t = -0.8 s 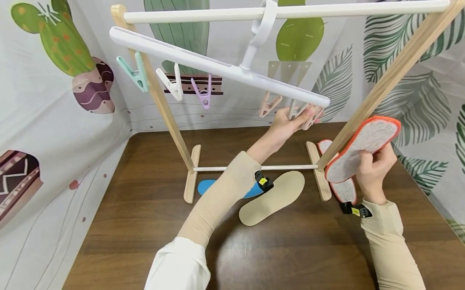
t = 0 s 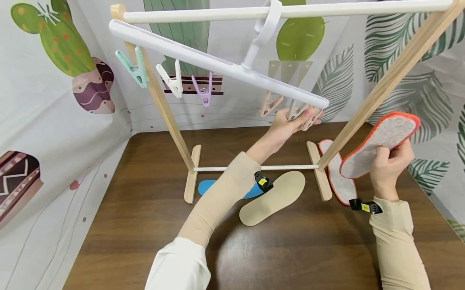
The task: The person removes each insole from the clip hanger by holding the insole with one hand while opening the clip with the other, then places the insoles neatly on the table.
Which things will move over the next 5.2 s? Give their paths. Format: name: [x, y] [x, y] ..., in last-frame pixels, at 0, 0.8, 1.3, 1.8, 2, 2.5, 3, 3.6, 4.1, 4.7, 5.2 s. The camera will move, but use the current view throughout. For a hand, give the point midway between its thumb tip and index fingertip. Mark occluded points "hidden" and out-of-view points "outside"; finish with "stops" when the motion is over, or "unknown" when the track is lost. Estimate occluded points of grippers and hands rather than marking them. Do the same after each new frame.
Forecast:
grey insole with orange rim: [378, 144] [383, 146] [381, 150] [372, 152] [371, 152] [365, 156] [362, 160] [358, 163] stops
white clip hanger with pastel clips: [246, 74] [246, 75] [246, 74] [249, 74] [249, 73] [249, 74] [250, 74] [253, 76] [254, 76] stops
left hand: [316, 111] [316, 111] [315, 112] [316, 112] [317, 112] [318, 113] [319, 113] [323, 113] [326, 113] [334, 112] [340, 110]
right hand: [389, 142] [395, 141] [390, 140] [382, 142] [381, 141] [377, 136] [372, 138] [364, 147] [362, 151] [369, 146] [420, 126]

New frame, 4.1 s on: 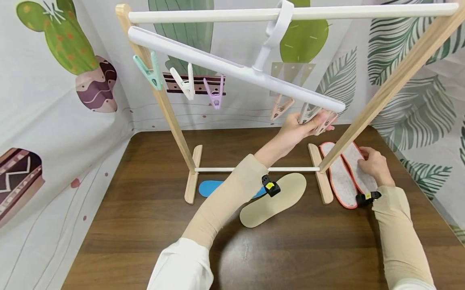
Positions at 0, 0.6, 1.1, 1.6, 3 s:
left hand: [329, 115] [336, 114] [343, 112] [341, 116] unknown
right hand: [364, 153] [371, 149] [423, 130] [371, 123] unknown

